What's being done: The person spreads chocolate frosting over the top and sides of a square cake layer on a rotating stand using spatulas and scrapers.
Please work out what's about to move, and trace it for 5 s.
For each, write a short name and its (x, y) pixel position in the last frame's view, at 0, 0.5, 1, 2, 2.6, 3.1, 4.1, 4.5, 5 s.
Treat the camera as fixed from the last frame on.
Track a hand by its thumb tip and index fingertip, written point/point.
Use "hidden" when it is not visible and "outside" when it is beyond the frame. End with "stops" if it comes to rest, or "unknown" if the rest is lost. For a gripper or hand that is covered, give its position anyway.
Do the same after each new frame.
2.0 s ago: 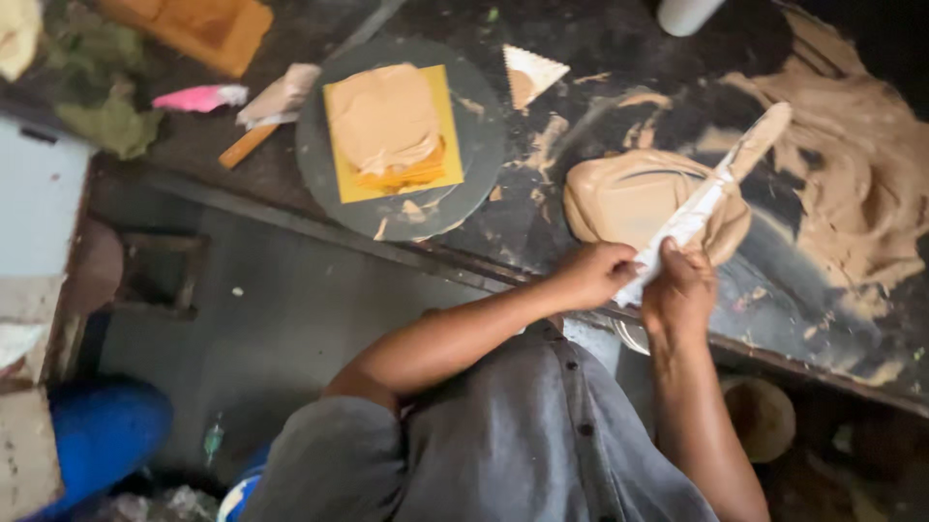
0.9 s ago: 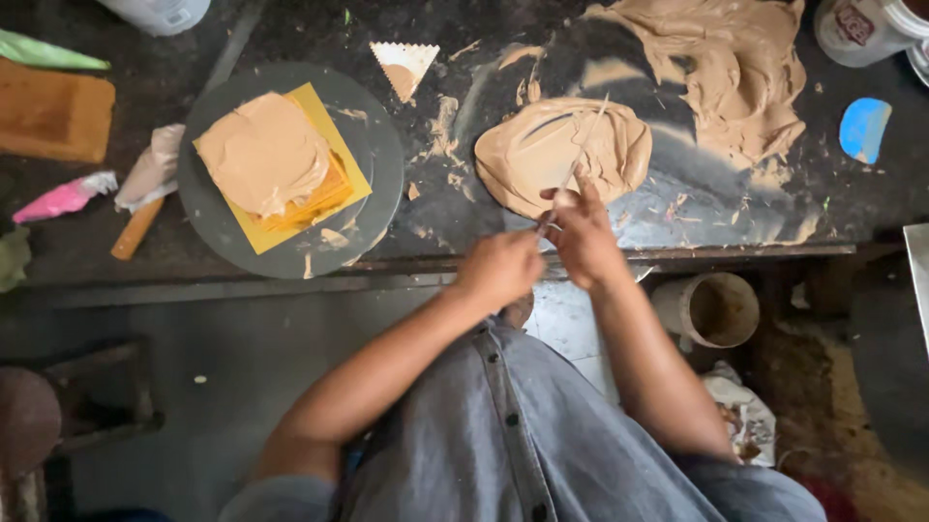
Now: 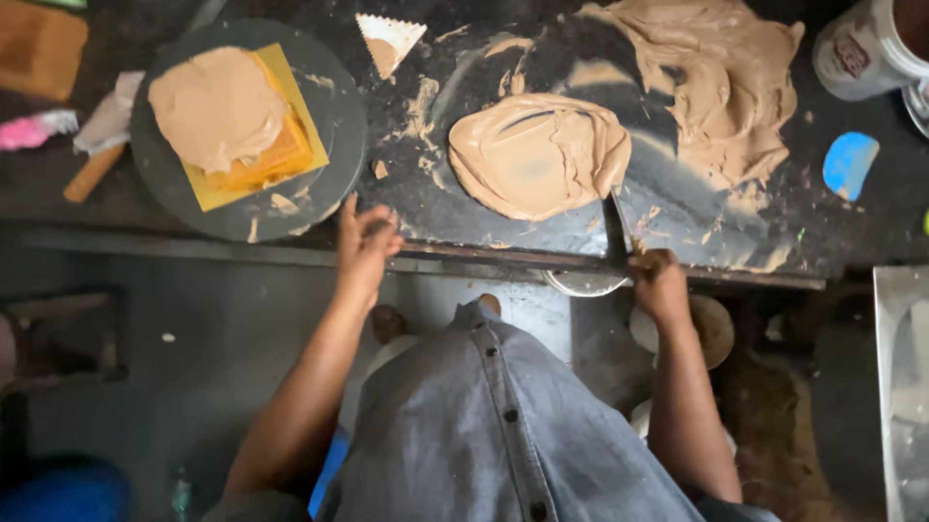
long metal spatula: (621, 232) (514, 231) (393, 184) (147, 97) (156, 115) (168, 135) (165, 75) (212, 163) (222, 9)
round grey cake turntable: (248, 129) (248, 129) (108, 143) (165, 144) (174, 148) (182, 148) (185, 146) (185, 147) (192, 161)
square frosted cake on yellow board: (226, 117) (226, 117) (128, 120) (209, 131) (217, 138) (223, 140) (228, 133) (224, 131) (234, 150)
left hand: (392, 220)/(362, 196) (293, 213)/(206, 215) (234, 212)/(191, 208) (266, 197)/(167, 148) (267, 201)/(173, 141) (273, 212)/(183, 137) (270, 213)/(183, 131) (269, 215)/(184, 130) (251, 198)/(176, 108)
right hand: (635, 263)/(641, 258) (538, 257)/(529, 256) (419, 213)/(409, 213) (156, 86)/(159, 80) (186, 111)/(187, 108) (192, 134)/(195, 128) (186, 61)/(196, 56) (239, 156)/(246, 148) (269, 42)/(275, 39)

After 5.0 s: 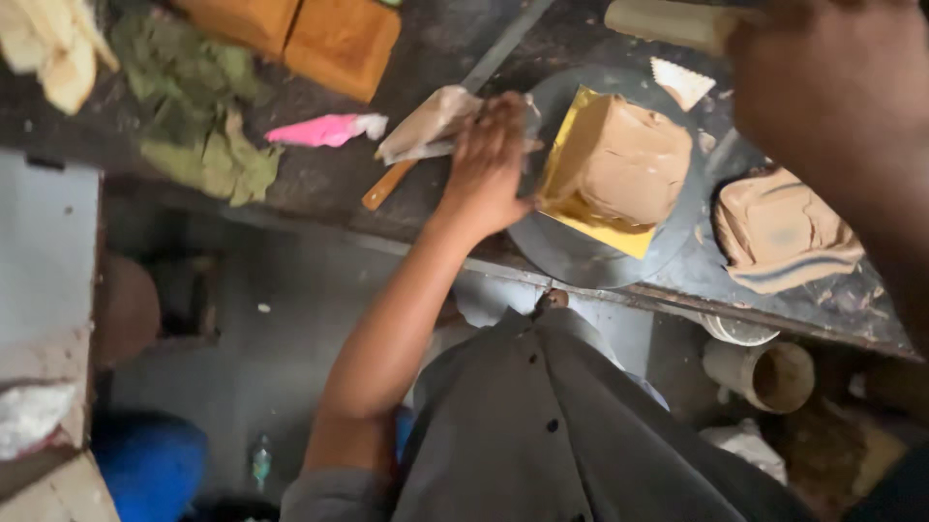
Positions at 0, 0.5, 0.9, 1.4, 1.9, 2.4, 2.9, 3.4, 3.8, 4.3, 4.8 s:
long metal spatula: (704, 25) (734, 273) (725, 283) (707, 283) (647, 176) (617, 133) (597, 161) (593, 179) (589, 186) (594, 116) (594, 143)
round grey cake turntable: (607, 177) (580, 148) (571, 162) (566, 163) (588, 168) (586, 176) (589, 178) (591, 178) (587, 178) stops
square frosted cake on yellow board: (621, 167) (592, 144) (577, 155) (576, 154) (607, 162) (608, 177) stops
left hand: (535, 201)/(514, 101) (575, 236)/(541, 183) (555, 233)/(530, 194) (555, 228)/(501, 179) (591, 231)/(524, 177) (584, 237)/(536, 176) (576, 231)/(538, 176) (573, 229)/(539, 176) (567, 228)/(536, 178) (567, 237)/(533, 187) (568, 241)/(536, 192)
right hand: (767, 74)/(766, 70) (728, 315)/(740, 317) (725, 301)/(727, 292) (730, 304)/(714, 301) (676, 204)/(669, 201) (676, 142)/(681, 136) (671, 167)/(659, 150) (660, 186)/(660, 174) (661, 187)/(649, 179) (660, 133)/(667, 117) (656, 147)/(662, 141)

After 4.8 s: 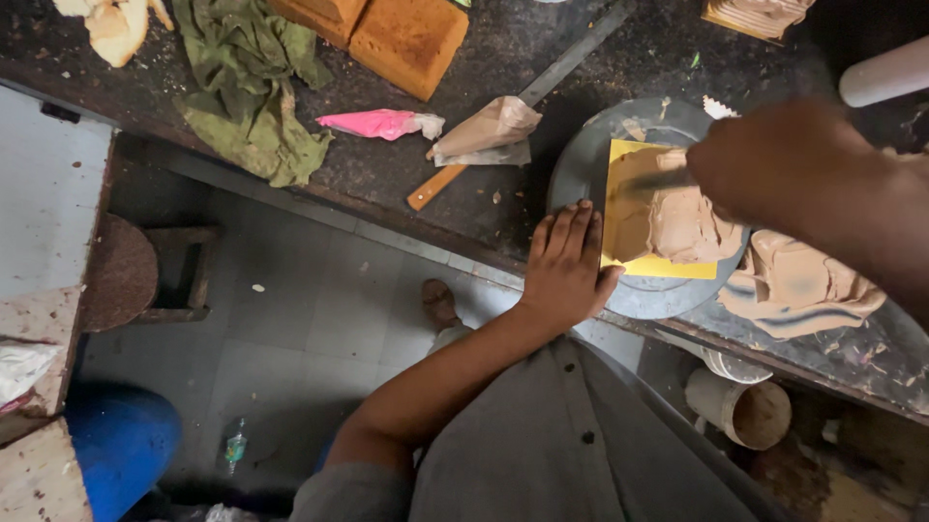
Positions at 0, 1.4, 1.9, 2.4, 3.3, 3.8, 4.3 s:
long metal spatula: (674, 178) (721, 343) (712, 330) (749, 319) (685, 190) (645, 215) (648, 239)
round grey cake turntable: (647, 207) (648, 221) (631, 217) (642, 216) (636, 209) (632, 210) (640, 212)
square frosted cake on yellow board: (671, 210) (650, 220) (635, 215) (651, 213) (656, 214) (645, 217) (648, 218)
left hand: (618, 271)/(595, 216) (609, 279)/(596, 238) (598, 276)/(583, 234) (614, 276)/(588, 235) (623, 273)/(582, 208) (618, 269)/(583, 200) (603, 283)/(588, 197)
right hand: (742, 194)/(747, 188) (731, 380)/(738, 377) (722, 347)/(718, 342) (771, 353)/(752, 357) (741, 217)/(746, 210) (707, 230)/(705, 221) (713, 263)/(705, 259)

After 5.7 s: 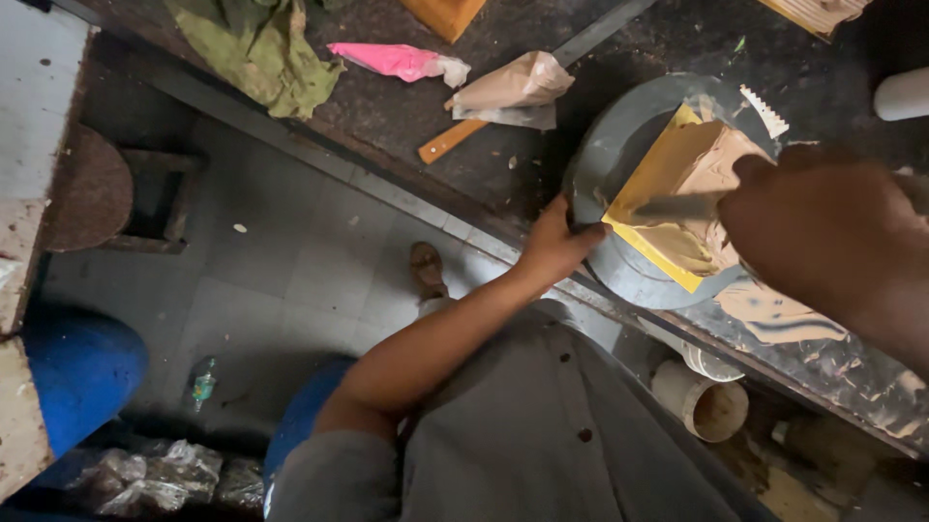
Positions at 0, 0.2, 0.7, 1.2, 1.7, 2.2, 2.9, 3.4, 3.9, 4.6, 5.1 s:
long metal spatula: (700, 206) (728, 171) (704, 231) (722, 191) (701, 260) (709, 211) (781, 334) (726, 343) (755, 368) (784, 258) (718, 185)
round grey cake turntable: (672, 191) (677, 194) (677, 197) (671, 205) (666, 201) (670, 211) (654, 204) (655, 227) (652, 210) (671, 216) (674, 219)
square frosted cake on yellow board: (691, 196) (698, 198) (696, 201) (683, 219) (687, 209) (677, 221) (658, 208) (652, 224) (648, 205) (676, 219) (682, 222)
left hand: (607, 229)/(599, 192) (610, 227)/(596, 191) (603, 202)/(583, 170) (606, 223)/(569, 176) (585, 254)/(566, 198) (588, 234)/(552, 182) (624, 308)/(624, 265) (551, 268)/(551, 260) (564, 283)/(548, 229) (620, 295)/(593, 203) (616, 290)/(595, 195)
right hand: (762, 235)/(757, 233) (794, 195)/(791, 189) (774, 256)/(771, 252) (792, 227)/(793, 213) (775, 283)/(771, 277) (763, 248)/(738, 236) (780, 365)/(785, 360) (738, 369)/(743, 368) (765, 378)/(752, 373) (793, 309)/(793, 308) (785, 216)/(786, 210)

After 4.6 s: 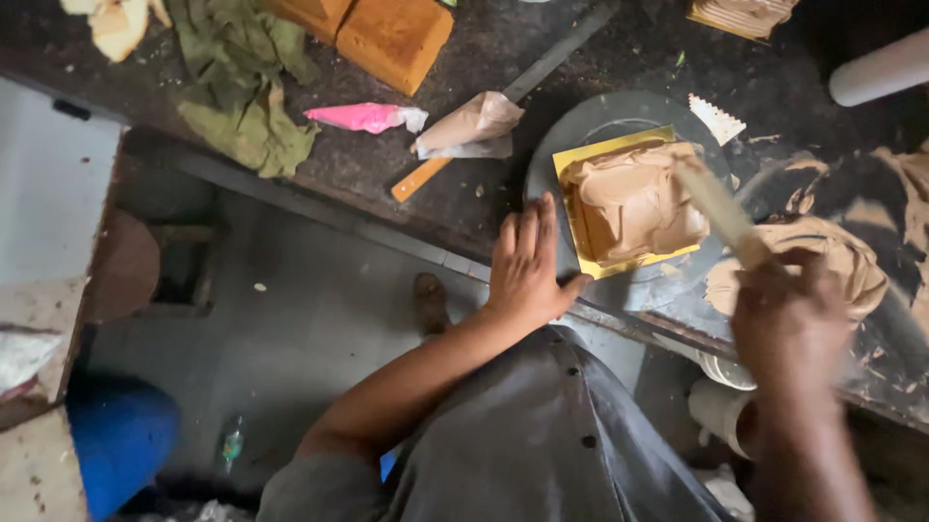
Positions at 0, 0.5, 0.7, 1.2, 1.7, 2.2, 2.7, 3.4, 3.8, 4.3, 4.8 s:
long metal spatula: (730, 222) (643, 160) (627, 180) (628, 198) (630, 225) (641, 146) (639, 198) (640, 160) (654, 145) (645, 221) (641, 183)
round grey cake turntable: (627, 200) (632, 202) (634, 200) (638, 200) (640, 212) stops
square frosted cake on yellow board: (631, 202) (638, 204) (643, 201) (642, 202) (642, 211) (650, 212) (645, 208) (650, 212) (650, 210) (647, 210) (642, 212)
left hand: (588, 280)/(544, 196) (583, 276)/(547, 189) (584, 273)/(550, 184) (583, 271)/(554, 181) (577, 274)/(556, 181) (576, 273)/(552, 180) (575, 273)/(553, 180) (574, 270)/(554, 176) (574, 271)/(552, 176) (577, 272)/(557, 175) (565, 259)/(549, 163)
right hand: (747, 269)/(746, 267) (702, 178)/(705, 174) (690, 186)/(699, 187) (697, 224)/(700, 220) (691, 250)/(691, 246) (705, 170)/(704, 165) (704, 207)/(704, 204) (704, 179)/(694, 169) (718, 159)/(717, 153) (715, 228)/(711, 229) (694, 219)/(692, 215)

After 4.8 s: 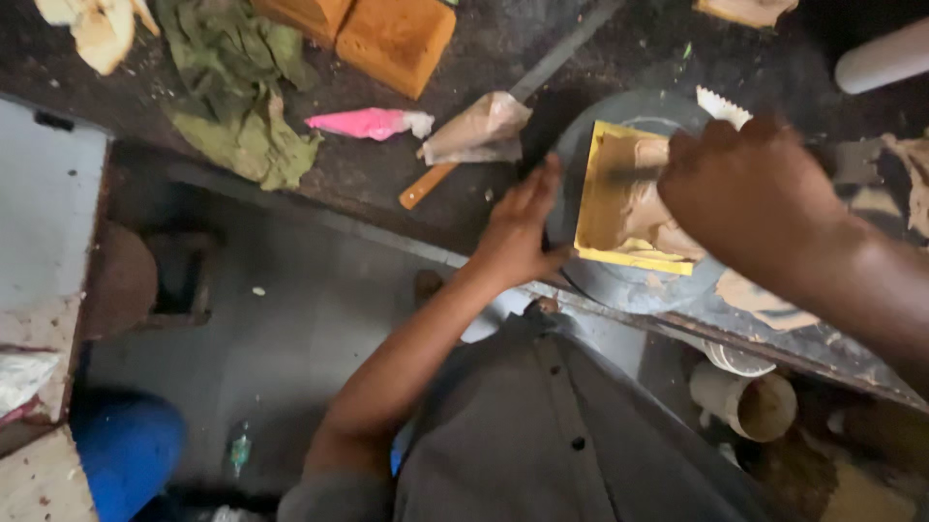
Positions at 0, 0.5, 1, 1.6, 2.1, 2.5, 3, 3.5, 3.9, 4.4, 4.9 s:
long metal spatula: (649, 173) (633, 228) (659, 245) (630, 157) (647, 195) (654, 238) (647, 210) (636, 219) (641, 217) (635, 192) (653, 192)
round grey cake turntable: (646, 200) (638, 201) (634, 200) (630, 196) (634, 200) (634, 200) (634, 201) (629, 197) (629, 198) (627, 203) (625, 191)
left hand: (569, 252)/(550, 154) (556, 263)/(553, 236) (536, 232)/(529, 202) (556, 256)/(552, 240) (555, 256)/(555, 238) (548, 247)/(543, 222) (543, 231)/(537, 211) (554, 266)/(557, 249) (545, 248)/(545, 235) (538, 232)/(529, 204) (551, 252)/(547, 227)
right hand: (706, 208)/(703, 204) (709, 241)/(709, 241) (735, 252)/(727, 253) (695, 163)/(697, 158) (713, 191)/(710, 188) (722, 234)/(715, 239) (709, 217)/(646, 218) (707, 223)/(710, 222) (709, 221)/(698, 221) (716, 218)/(685, 208) (724, 198)/(724, 192)

